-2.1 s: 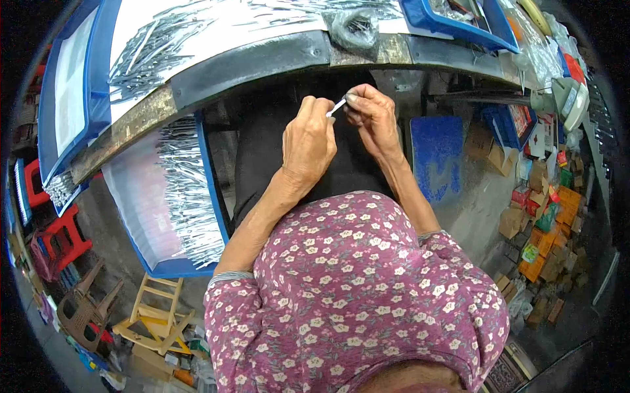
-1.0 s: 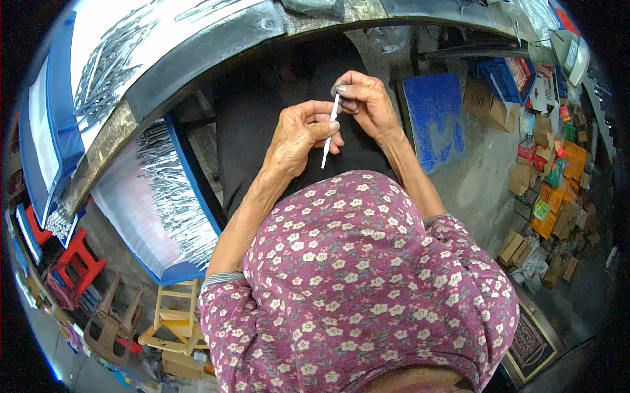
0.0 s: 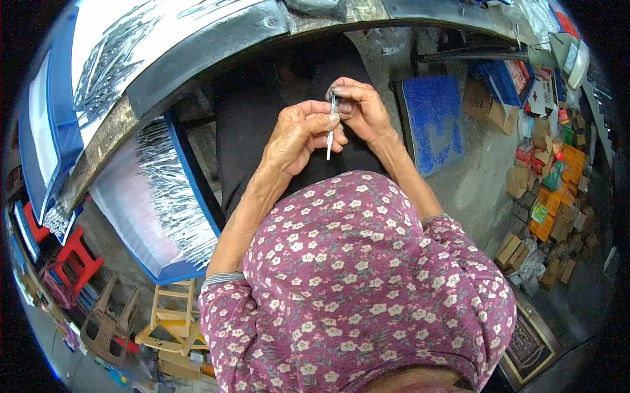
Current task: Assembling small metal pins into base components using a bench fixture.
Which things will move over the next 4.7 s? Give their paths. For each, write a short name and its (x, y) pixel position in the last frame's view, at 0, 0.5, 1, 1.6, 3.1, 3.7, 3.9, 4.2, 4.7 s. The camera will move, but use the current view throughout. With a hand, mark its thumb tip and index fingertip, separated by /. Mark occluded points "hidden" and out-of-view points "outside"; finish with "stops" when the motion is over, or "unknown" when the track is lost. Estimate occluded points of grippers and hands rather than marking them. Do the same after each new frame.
thin silver metal strip: (331, 128) (332, 127) (328, 127) (340, 95) hidden hidden hidden hidden hidden
left hand: (334, 115)/(336, 113) (332, 112)/(334, 114) (334, 119)/(332, 113) (342, 113)/(338, 97) (407, 0)/outside (145, 30)/(147, 20) (134, 32)/(139, 20) (139, 29)/(142, 20) (147, 19)/(148, 13)
right hand: (338, 89)/(335, 93) (337, 93)/(334, 98) (338, 88)/(334, 92) (362, 70)/(358, 71) (379, 76)/(380, 74) (345, 70)/(345, 69) (325, 80)/(326, 79) (317, 86)/(317, 85) (303, 91)/(304, 90)

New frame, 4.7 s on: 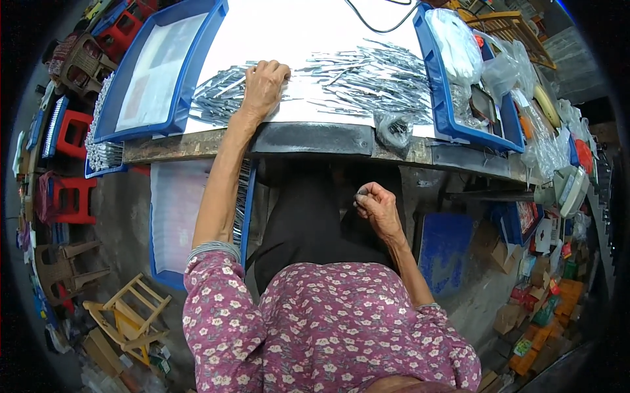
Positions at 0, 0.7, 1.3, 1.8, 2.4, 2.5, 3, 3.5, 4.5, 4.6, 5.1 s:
thin silver metal strip: hidden (372, 163) (372, 174) (370, 178) (368, 185) (369, 188) (370, 194) (369, 195) hidden hidden hidden
left hand: (282, 80)/(285, 76) (367, 167)/(368, 163) unknown
right hand: (360, 197)/(360, 197) (393, 152)/(389, 150) (392, 157)/(387, 155) (389, 160)/(384, 159) (385, 168)/(381, 168) (387, 170)/(383, 171) (386, 181)/(382, 182) (383, 183)/(379, 185) (403, 134)/(404, 128) stops

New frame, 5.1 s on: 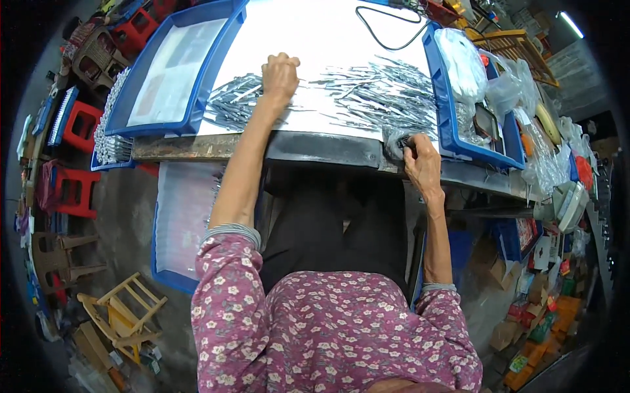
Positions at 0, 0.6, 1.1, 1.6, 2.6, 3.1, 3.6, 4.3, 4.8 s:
thin silver metal strip: hidden hidden hidden (396, 165) (384, 181) (383, 187) (379, 190) (377, 191) (368, 192)
left hand: (291, 69)/(296, 67) (290, 70)/(290, 69) (366, 111)/(369, 109) (396, 174)/(397, 167) (382, 190)/(383, 182) (381, 197)/(381, 189) (376, 199)/(377, 193) (376, 201)/(376, 194) (367, 198)/(368, 191)
right hand: (410, 148)/(414, 145) (410, 146)/(412, 145) (414, 152)/(419, 151) (406, 161)/(403, 150) (403, 167)/(400, 161) (402, 172)/(398, 166) (397, 174)/(393, 169) (394, 176)/(390, 173) (379, 181)/(377, 182)

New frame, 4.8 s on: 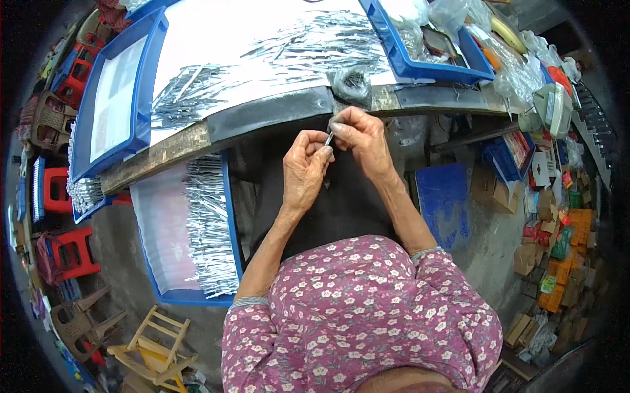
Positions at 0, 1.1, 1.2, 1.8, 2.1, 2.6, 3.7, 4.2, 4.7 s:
thin silver metal strip: (188, 84) (188, 84) (188, 84) hidden hidden hidden (343, 109) (349, 100) (344, 121)
left hand: (330, 147)/(328, 139) (292, 56)/(297, 49) (281, 56)/(287, 49) (196, 77)/(195, 71) (193, 77)/(192, 71) (241, 55)/(245, 53) (334, 120)/(336, 115) (338, 122)/(342, 109) (335, 138)/(331, 114)
right hand: (336, 125)/(335, 127) (356, 84)/(355, 82) (357, 83)/(356, 82) (366, 76)/(363, 76) (372, 70)/(367, 72) (371, 75)/(366, 73) (359, 97)/(350, 96) (362, 97)/(353, 94) (365, 96)/(356, 92)

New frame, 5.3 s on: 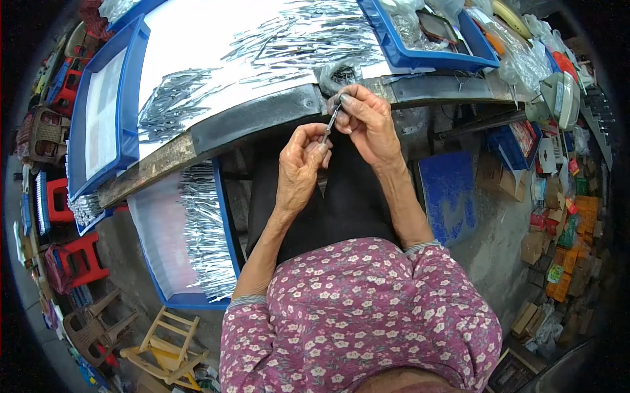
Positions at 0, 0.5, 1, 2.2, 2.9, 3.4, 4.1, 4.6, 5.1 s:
thin silver metal strip: hidden hidden hidden hidden hidden (332, 110) (332, 121) (324, 120) (299, 74)
left hand: (328, 144)/(329, 131) (325, 152)/(327, 143) (312, 142)/(316, 131) (244, 51)/(249, 42) (217, 58)/(218, 53) (328, 116)/(330, 118) (332, 130)/(331, 129) (322, 127)/(321, 126) (293, 75)/(291, 74)
right hand: (348, 98)/(340, 97) (346, 113)/(341, 116) (351, 91)/(347, 89) (358, 67)/(359, 67) (361, 76)/(359, 75) (351, 90)/(346, 88) (339, 104)/(336, 103) (339, 104)/(335, 105) (352, 72)/(352, 67)

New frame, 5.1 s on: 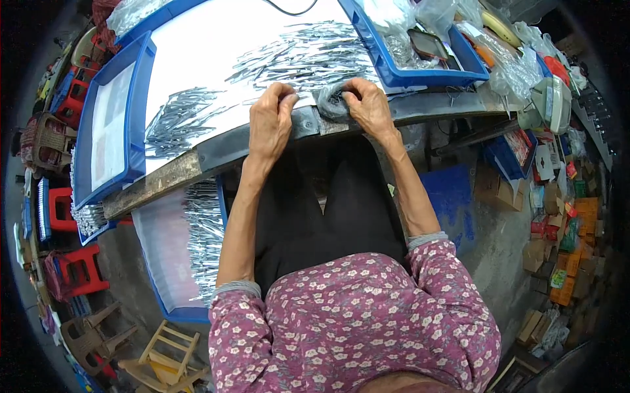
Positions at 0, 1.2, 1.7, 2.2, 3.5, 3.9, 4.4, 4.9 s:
thin silver metal strip: hidden hidden hidden hidden (329, 135) (324, 142) (301, 124) hidden
left hand: (292, 98)/(291, 97) (227, 83)/(230, 79) (222, 87)/(222, 88) (271, 78)/(276, 80) (327, 142)/(326, 143) (324, 146)/(324, 148) (300, 130)/(300, 130) (295, 63)/(298, 57)
right hand: (348, 93)/(348, 88) (351, 91)/(353, 89) (359, 98)/(359, 99) (354, 107)/(347, 94) (341, 117)/(332, 119) (331, 134)/(325, 131) (353, 91)/(350, 87) (341, 97)/(345, 89)

